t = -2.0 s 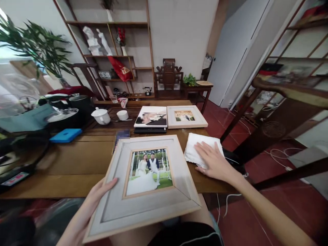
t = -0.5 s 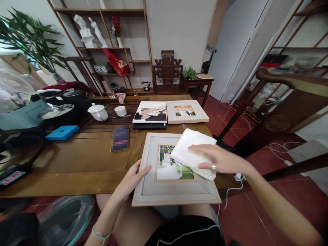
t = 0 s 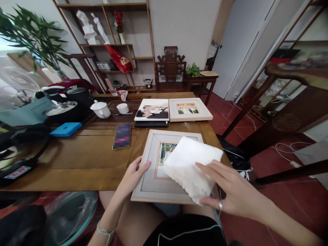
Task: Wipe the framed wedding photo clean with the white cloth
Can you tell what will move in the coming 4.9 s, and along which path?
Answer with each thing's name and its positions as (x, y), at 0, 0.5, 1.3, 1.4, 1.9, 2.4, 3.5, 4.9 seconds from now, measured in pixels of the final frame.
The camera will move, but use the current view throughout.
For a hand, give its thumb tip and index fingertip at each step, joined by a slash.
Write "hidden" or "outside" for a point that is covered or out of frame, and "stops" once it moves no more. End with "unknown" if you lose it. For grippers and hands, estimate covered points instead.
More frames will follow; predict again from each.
framed wedding photo: (174, 161) (176, 162) (176, 161) (177, 162) (178, 160) (179, 159) (181, 154) (181, 155)
white cloth: (192, 166) (192, 165) (176, 155) (174, 153) (185, 159) (180, 151) (178, 136) (191, 139)
left hand: (152, 161)/(152, 158) (152, 162)/(152, 159) (152, 162)/(148, 157) (153, 161)/(147, 158) (152, 156)/(147, 151) (154, 154)/(149, 142) (156, 160)/(160, 148) (157, 168)/(162, 155)
right hand: (204, 194)/(196, 162) (216, 178)/(192, 161) (188, 159)/(175, 152) (186, 159)/(175, 153) (196, 161)/(186, 155) (191, 162)/(181, 149) (183, 150)/(172, 138) (194, 152)/(182, 142)

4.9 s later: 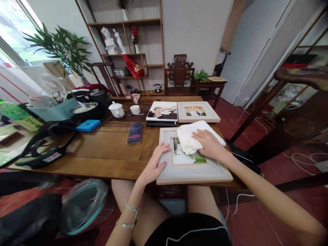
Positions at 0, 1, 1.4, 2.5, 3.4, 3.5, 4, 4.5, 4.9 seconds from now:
white cloth: (198, 137) (205, 163) (202, 132) (201, 171) (202, 149) (201, 137) (177, 131) (201, 139) (204, 150)
left hand: (167, 161)/(172, 149) (163, 158)/(170, 144) (164, 158)/(171, 146) (166, 154)/(172, 142) (168, 153)/(173, 144) stops
right hand: (201, 150)/(190, 140) (216, 165)/(201, 164) (206, 143)/(195, 133) (215, 182)/(193, 170) (206, 160)/(191, 146) (202, 148)/(190, 135) (179, 140)/(169, 132) (205, 151)/(190, 143) (219, 153)/(199, 152)

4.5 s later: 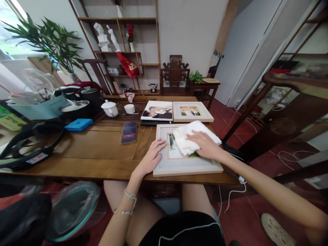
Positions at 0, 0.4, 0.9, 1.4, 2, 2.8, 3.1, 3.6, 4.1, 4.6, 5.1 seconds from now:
white cloth: (195, 137) (198, 148) (191, 164) (200, 131) (195, 138) (193, 140) (192, 137) (194, 132) (193, 144) (194, 148) (198, 129)
left hand: (161, 153)/(169, 144) (161, 154)/(169, 144) (161, 154)/(169, 144) (161, 153)/(169, 144) (161, 153)/(169, 144) (161, 150)/(167, 139) (160, 149)/(166, 136) (160, 149)/(167, 136) (161, 147)/(167, 137) stops
right hand: (199, 149)/(185, 141) (212, 151)/(192, 150) (206, 169)/(189, 169) (203, 144)/(193, 136) (195, 149)/(186, 138) (199, 149)/(185, 139) (197, 148)/(184, 139) (197, 142)/(185, 132) (204, 150)/(188, 142) (200, 161)/(184, 152) (198, 141)/(188, 130)

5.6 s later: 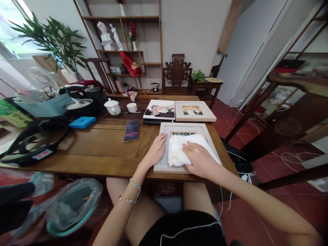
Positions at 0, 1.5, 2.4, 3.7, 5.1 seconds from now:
white cloth: (190, 150) (205, 152) (205, 128) (189, 138) (185, 140)
right hand: (189, 164)/(181, 151) (209, 160)/(196, 149) (203, 138)/(195, 127) (198, 147)/(185, 141) (182, 153)/(177, 148)

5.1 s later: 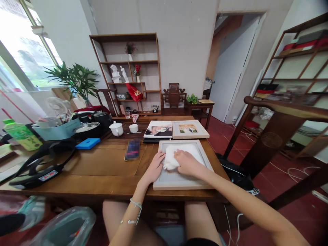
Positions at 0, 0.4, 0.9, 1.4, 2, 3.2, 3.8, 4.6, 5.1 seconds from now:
white cloth: (182, 156) (187, 157) (180, 171) (177, 168) (179, 145) (175, 145) (201, 172) (181, 154) (182, 177)
right hand: (180, 168)/(175, 164) (185, 167)/(180, 157) (179, 184)/(171, 175) (174, 181)/(169, 174) (177, 151)/(170, 147) (181, 149)/(177, 149) (213, 179)/(200, 179) (182, 165)/(179, 158) (191, 192)/(172, 179)

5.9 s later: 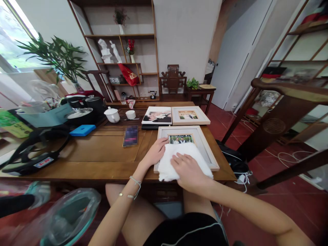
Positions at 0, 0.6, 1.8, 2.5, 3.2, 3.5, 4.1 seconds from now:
white cloth: (182, 161) (187, 155) (195, 150) (190, 162) (190, 135) (184, 169) (187, 134)
right hand: (180, 175)/(172, 162) (180, 169)/(177, 164) (202, 158)/(191, 153) (196, 176)/(179, 166) (187, 147)/(180, 138) (191, 178)/(173, 175) (187, 146)/(179, 139)

